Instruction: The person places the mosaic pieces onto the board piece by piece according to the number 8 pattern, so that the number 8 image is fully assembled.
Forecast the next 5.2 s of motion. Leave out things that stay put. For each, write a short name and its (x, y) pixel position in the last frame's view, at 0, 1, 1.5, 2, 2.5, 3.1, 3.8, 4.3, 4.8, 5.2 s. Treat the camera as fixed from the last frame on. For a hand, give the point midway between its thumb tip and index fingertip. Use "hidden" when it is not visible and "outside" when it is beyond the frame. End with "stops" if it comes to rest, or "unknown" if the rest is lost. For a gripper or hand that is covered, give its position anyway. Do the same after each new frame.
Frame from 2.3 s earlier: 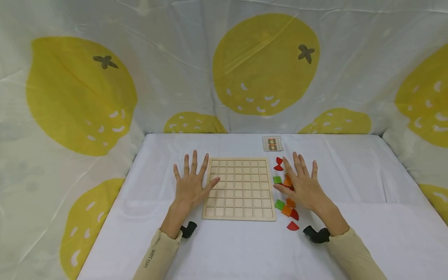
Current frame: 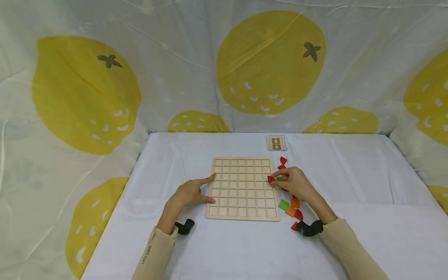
red quarter-circle mosaic piece: (271, 179) (252, 169) stops
orange square mosaic piece: (291, 183) (291, 183) (291, 183) (291, 183) (291, 183) (291, 182) (286, 179) (261, 173) (245, 170) (244, 169)
right hand: (266, 182) (248, 170) (245, 169) (250, 170) (278, 172) (290, 183) (285, 181) (258, 174) (242, 170) (241, 169)

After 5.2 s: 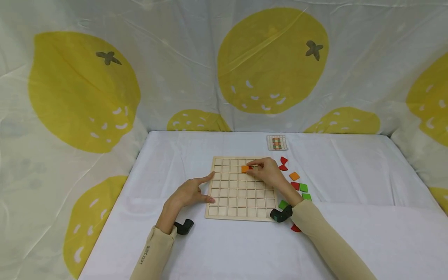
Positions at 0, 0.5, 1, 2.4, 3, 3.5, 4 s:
right hand: (241, 169) (239, 169) (242, 169) (281, 192) (281, 193) (282, 189) (282, 186)

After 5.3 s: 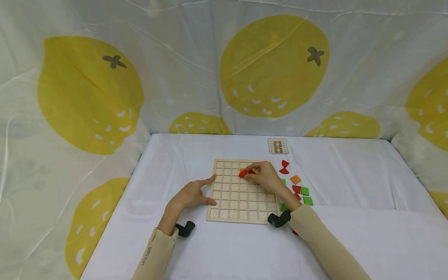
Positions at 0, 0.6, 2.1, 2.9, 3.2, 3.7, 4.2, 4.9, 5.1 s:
right hand: (240, 174) (234, 172) (240, 170) (288, 181) (291, 180) (293, 180) (285, 181) (280, 185) (281, 185)

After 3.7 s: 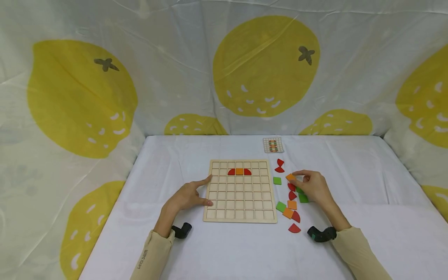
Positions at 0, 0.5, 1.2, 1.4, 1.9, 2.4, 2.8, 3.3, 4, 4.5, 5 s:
green square mosaic piece: (277, 180) (277, 180) (279, 182) (279, 183) (278, 183) (278, 182) (277, 179) (257, 179) (249, 178) stops
right hand: (288, 178) (280, 180) (276, 184) (276, 184) (277, 184) (278, 184) (276, 181) (255, 180) (247, 179) (245, 179) (263, 183)

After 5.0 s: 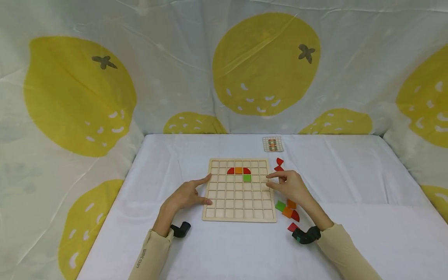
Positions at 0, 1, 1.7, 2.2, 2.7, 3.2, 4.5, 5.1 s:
red quarter-circle mosaic piece: (279, 168) (279, 168) (277, 171) (276, 175) (275, 180) (277, 186) (248, 186) (247, 186)
right hand: (262, 182) (279, 174) (273, 173) (274, 177) (271, 182) (272, 188) (245, 187) (243, 186)

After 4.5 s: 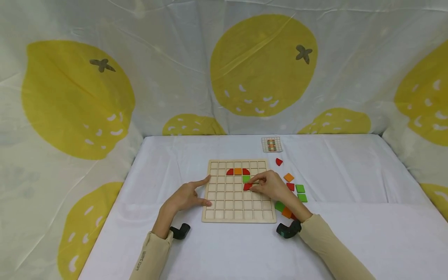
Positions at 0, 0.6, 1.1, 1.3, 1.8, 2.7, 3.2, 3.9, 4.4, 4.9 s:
orange square mosaic piece: (288, 177) (288, 177) (288, 177) (288, 177) (288, 177) (280, 182) (277, 183) (276, 181) (251, 184) (240, 184)
right hand: (245, 187) (242, 187) (269, 183) (279, 181) (287, 179) (277, 183) (277, 184) (274, 183) (248, 185) (237, 186)

